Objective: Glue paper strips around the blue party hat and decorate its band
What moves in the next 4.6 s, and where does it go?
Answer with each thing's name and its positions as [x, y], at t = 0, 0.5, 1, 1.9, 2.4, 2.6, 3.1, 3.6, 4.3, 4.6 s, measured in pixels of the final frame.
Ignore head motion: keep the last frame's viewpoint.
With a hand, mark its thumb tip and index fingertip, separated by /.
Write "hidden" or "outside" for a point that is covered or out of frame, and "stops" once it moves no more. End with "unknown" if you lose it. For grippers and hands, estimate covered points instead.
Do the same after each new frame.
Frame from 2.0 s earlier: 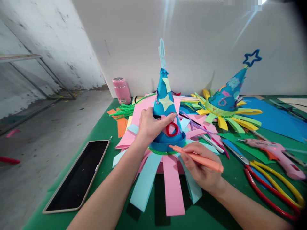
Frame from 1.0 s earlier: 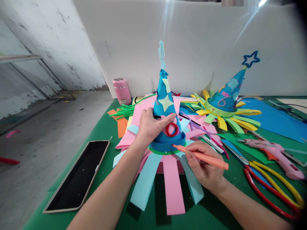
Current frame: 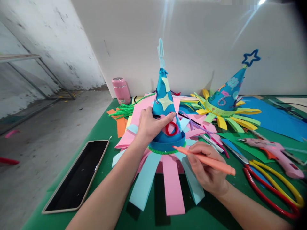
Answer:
orange marker pen: [204, 160] [196, 160] [193, 159] [200, 160] [201, 159] [195, 162] [194, 161] [192, 160] [200, 159] [192, 160]
right hand: [189, 156]/[189, 156] [182, 158]/[182, 157] [181, 157]/[181, 157] [186, 155]/[187, 156] [186, 156]/[187, 156] [181, 158]/[182, 158] [181, 159]/[182, 158] [180, 158]/[180, 158] [185, 155]/[186, 157] [179, 158]/[179, 158]

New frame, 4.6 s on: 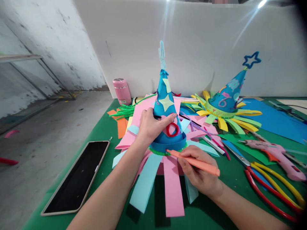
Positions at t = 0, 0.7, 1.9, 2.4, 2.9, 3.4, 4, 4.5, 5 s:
orange marker pen: [193, 162] [195, 161] [198, 160] [201, 159] [194, 160] [200, 160] stops
right hand: [181, 159]/[181, 159] [182, 159]/[182, 157] [185, 156]/[184, 156] [187, 154]/[187, 157] [181, 157]/[182, 158] [187, 156]/[187, 158] [184, 158]/[184, 160] stops

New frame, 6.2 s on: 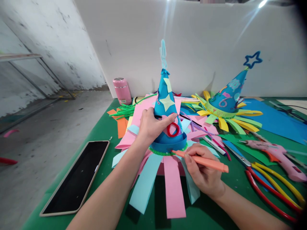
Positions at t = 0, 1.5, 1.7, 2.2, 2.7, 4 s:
blue party hat with pink and light blue strips: [168, 121] [167, 121] [167, 122] [167, 121] [179, 111] [177, 133]
orange marker pen: [200, 160] [206, 156] [217, 149] [225, 153] [284, 163] [215, 160]
left hand: [177, 114]/[161, 117] [176, 114]/[160, 117] [175, 114]/[160, 117] [176, 113]/[162, 112] [188, 102]/[178, 97] [190, 137]/[170, 121]
right hand: [186, 156]/[186, 160] [193, 152]/[192, 155] [206, 144]/[203, 145] [209, 150]/[211, 145] [262, 157]/[269, 152] [206, 154]/[202, 157]

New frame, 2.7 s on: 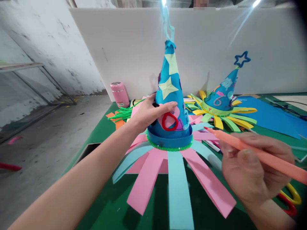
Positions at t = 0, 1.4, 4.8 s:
blue party hat with pink and light blue strips: [169, 112] [170, 133] hidden
orange marker pen: [257, 154] [204, 156] [207, 156]
left hand: [177, 102]/[169, 98] [182, 136]/[163, 122] unknown
right hand: [240, 150]/[244, 145] [196, 151]/[193, 154] [194, 154]/[192, 154]

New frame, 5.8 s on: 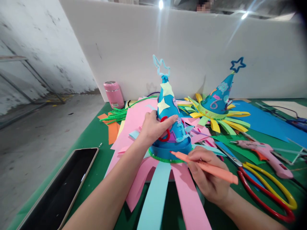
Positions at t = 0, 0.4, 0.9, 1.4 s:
orange marker pen: [204, 166] [203, 168] [204, 171] [210, 169]

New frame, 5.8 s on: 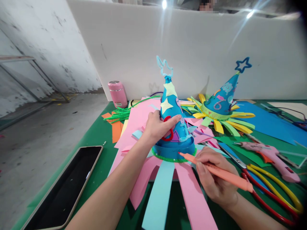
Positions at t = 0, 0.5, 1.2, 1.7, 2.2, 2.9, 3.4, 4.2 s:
orange marker pen: [216, 171] [212, 172] [207, 172] [213, 172] [218, 169] [212, 168] [225, 166] [211, 172]
right hand: [198, 164]/[197, 166] [195, 166]/[193, 167] [191, 165]/[190, 167] [194, 165]/[194, 168] [199, 161]/[199, 166] [194, 162]/[193, 164] [209, 162]/[206, 156] [193, 166]/[193, 168]

